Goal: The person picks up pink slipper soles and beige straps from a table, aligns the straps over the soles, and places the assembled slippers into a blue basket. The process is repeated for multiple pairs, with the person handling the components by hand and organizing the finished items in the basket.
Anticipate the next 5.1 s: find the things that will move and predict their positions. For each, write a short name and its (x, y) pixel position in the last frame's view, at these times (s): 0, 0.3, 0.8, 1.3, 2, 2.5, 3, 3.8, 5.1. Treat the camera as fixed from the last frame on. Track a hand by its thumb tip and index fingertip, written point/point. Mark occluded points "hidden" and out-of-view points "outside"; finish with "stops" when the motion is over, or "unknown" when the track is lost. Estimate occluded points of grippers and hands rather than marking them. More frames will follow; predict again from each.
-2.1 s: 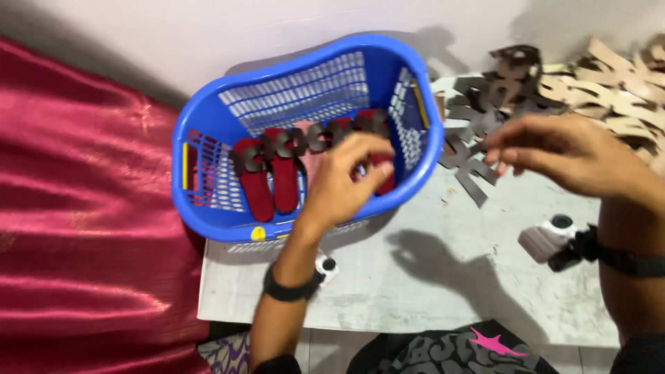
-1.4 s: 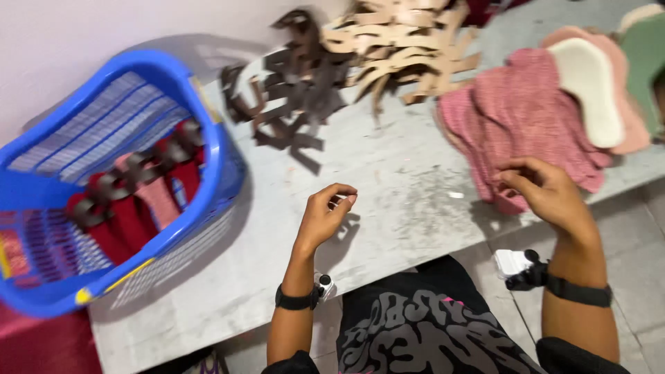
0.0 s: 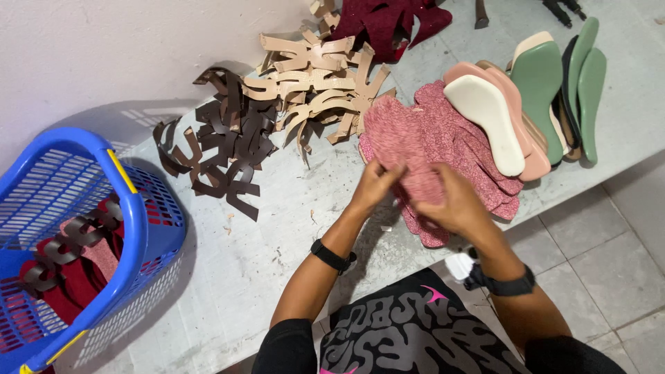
pink speckled slipper sole: (405, 152) (371, 160) (294, 194) (215, 235) (194, 234) (186, 227) (192, 219) (205, 209) (204, 217)
beige H-shaped strap: hidden hidden hidden hidden hidden hidden hidden (256, 64) (259, 88)
left hand: (407, 170)/(403, 168) (355, 151)/(364, 145) (292, 187)/(298, 178) (200, 210)/(221, 197) (189, 215)/(208, 203) (190, 216)/(206, 208) (194, 213)/(207, 206) (209, 204)/(223, 200) (211, 206)/(230, 203)
right hand: (419, 200)/(436, 161) (390, 211)/(398, 182) (341, 228)/(340, 214) (265, 260)/(268, 258) (240, 209)/(242, 209) (273, 84)/(277, 81) (296, 66)/(293, 45) (268, 96)/(266, 78) (265, 100)/(274, 104)

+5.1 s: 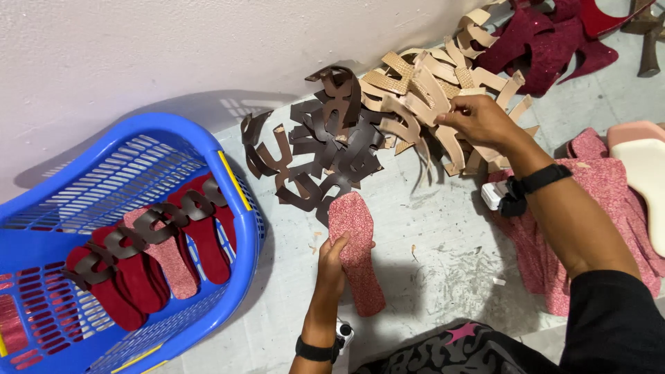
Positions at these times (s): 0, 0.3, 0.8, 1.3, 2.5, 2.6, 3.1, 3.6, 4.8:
pink speckled slipper sole: (356, 252) (358, 253) (358, 249) (360, 250) (378, 300) (380, 304) (372, 330) (360, 358) (350, 342)
beige H-shaped strap: (432, 104) (441, 106) (427, 106) (423, 105) (386, 260) (381, 263) (373, 289) (355, 322) (350, 313)
left hand: (345, 232)/(362, 231) (348, 234)/(361, 230) (348, 231)/(361, 229) (344, 237)/(349, 215) (373, 277)/(373, 262) (375, 284)/(372, 265) (332, 319)/(310, 279) (338, 326)/(319, 300) (341, 302)/(330, 285)
right hand: (438, 120)/(442, 126) (448, 111)/(453, 115) (444, 115)/(432, 111) (430, 116)/(428, 107) (386, 269)/(389, 256) (385, 274)/(388, 261) (384, 295)/(391, 287) (364, 331)/(375, 313) (350, 328)/(349, 312)

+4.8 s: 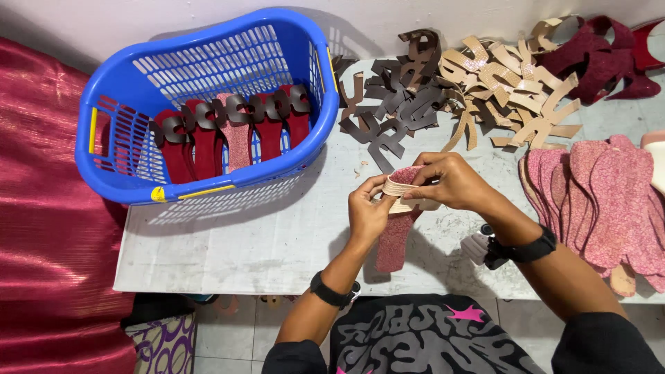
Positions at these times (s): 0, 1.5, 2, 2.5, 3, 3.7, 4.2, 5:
pink speckled slipper sole: (398, 220) (399, 209) (396, 214) (394, 220) (397, 223) (398, 230) (400, 244) (453, 244)
beige H-shaped strap: (406, 195) (403, 196) (401, 202) (408, 209) (413, 216) (416, 219) (421, 230) (478, 228)
left hand: (398, 191)/(391, 177) (384, 184)/(383, 175) (385, 185)/(387, 173) (393, 189)/(389, 186) (401, 195)/(399, 188) (405, 197)/(403, 190) (411, 210)/(403, 196) (456, 233)/(448, 205)
right hand: (408, 198)/(409, 188) (428, 189)/(421, 167) (427, 195)/(420, 179) (423, 185)/(417, 176) (418, 201)/(410, 192) (420, 208)/(417, 204) (423, 217)/(421, 215) (483, 216)/(473, 209)

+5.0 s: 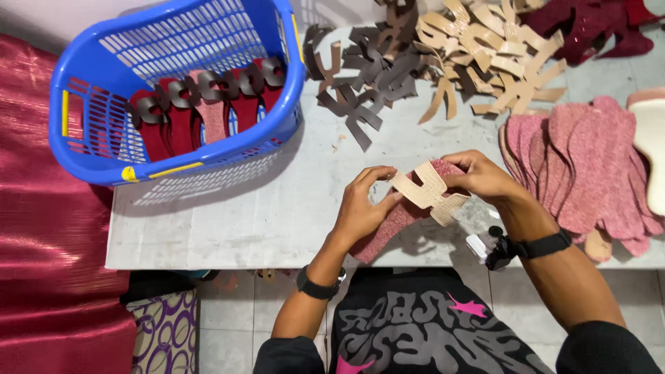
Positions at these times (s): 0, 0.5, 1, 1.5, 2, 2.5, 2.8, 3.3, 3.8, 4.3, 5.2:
pink speckled slipper sole: (403, 211) (450, 231) (451, 237) (445, 236) (448, 234) (458, 235) (466, 231) (480, 234) (460, 242) (411, 229) (371, 193)
beige H-shaped strap: (428, 193) (467, 216) (470, 216) (460, 214) (462, 214) (472, 213) (483, 212) (492, 207) (457, 218) (401, 199) (348, 167)
left hand: (399, 198)/(392, 170) (442, 211)/(440, 198) (440, 215)/(446, 209) (444, 221)/(443, 211) (442, 216)/(440, 206) (454, 213)/(450, 207) (465, 209)/(461, 206) (450, 219)/(465, 190) (441, 199)/(446, 197) (386, 188)/(401, 180) (337, 160)/(348, 154)
right hand: (438, 182)/(429, 176) (477, 204)/(466, 199) (479, 208)/(470, 204) (468, 203)/(457, 198) (471, 204)/(462, 202) (479, 200)/(470, 197) (490, 202)/(477, 194) (493, 193)/(478, 186) (458, 211)/(437, 170) (413, 148)/(415, 145) (375, 169)/(368, 149)

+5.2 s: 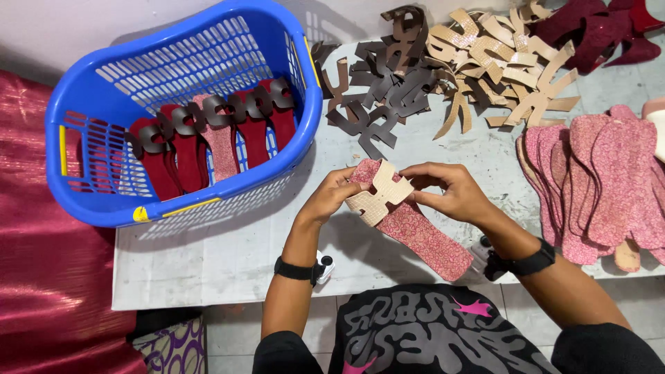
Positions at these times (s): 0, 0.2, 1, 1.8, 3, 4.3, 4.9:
pink speckled slipper sole: (407, 220) (412, 215) (434, 214) (442, 224) (446, 242) (553, 249) (570, 252)
beige H-shaped strap: (380, 194) (384, 191) (412, 205) (415, 217) (427, 234) (527, 232) (543, 237)
left hand: (366, 186)/(375, 178) (370, 182)/(381, 171) (399, 203)/(405, 190) (405, 213)/(412, 211) (420, 227)/(422, 213) (517, 227)/(514, 214) (533, 230)/(531, 213)
right hand: (412, 196)/(402, 175) (408, 189)/(403, 171) (425, 190)/(419, 190) (427, 209)/(430, 211) (435, 224)/(429, 220) (541, 230)/(530, 228) (558, 239)/(545, 229)

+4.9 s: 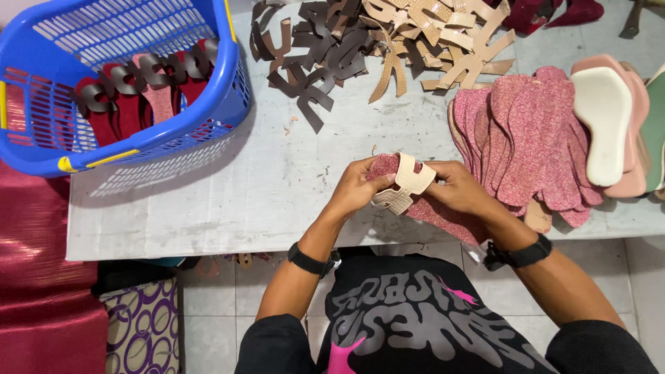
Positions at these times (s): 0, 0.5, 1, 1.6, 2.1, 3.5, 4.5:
pink speckled slipper sole: (427, 199) (437, 202) (421, 195) (417, 188) (401, 177) (264, 189) (53, 55)
beige H-shaped strap: (405, 185) (418, 184) (403, 174) (398, 171) (380, 163) (248, 177) (20, 19)
left hand: (393, 177)/(397, 162) (407, 177)/(410, 169) (392, 166)/(397, 156) (388, 163)/(392, 155) (369, 157)/(374, 151) (228, 171)/(237, 162) outside
right hand: (417, 186)/(410, 178) (429, 188)/(420, 187) (411, 186)/(402, 184) (413, 164)/(404, 165) (394, 158)/(390, 155) (263, 168)/(261, 162) (55, 21)/outside

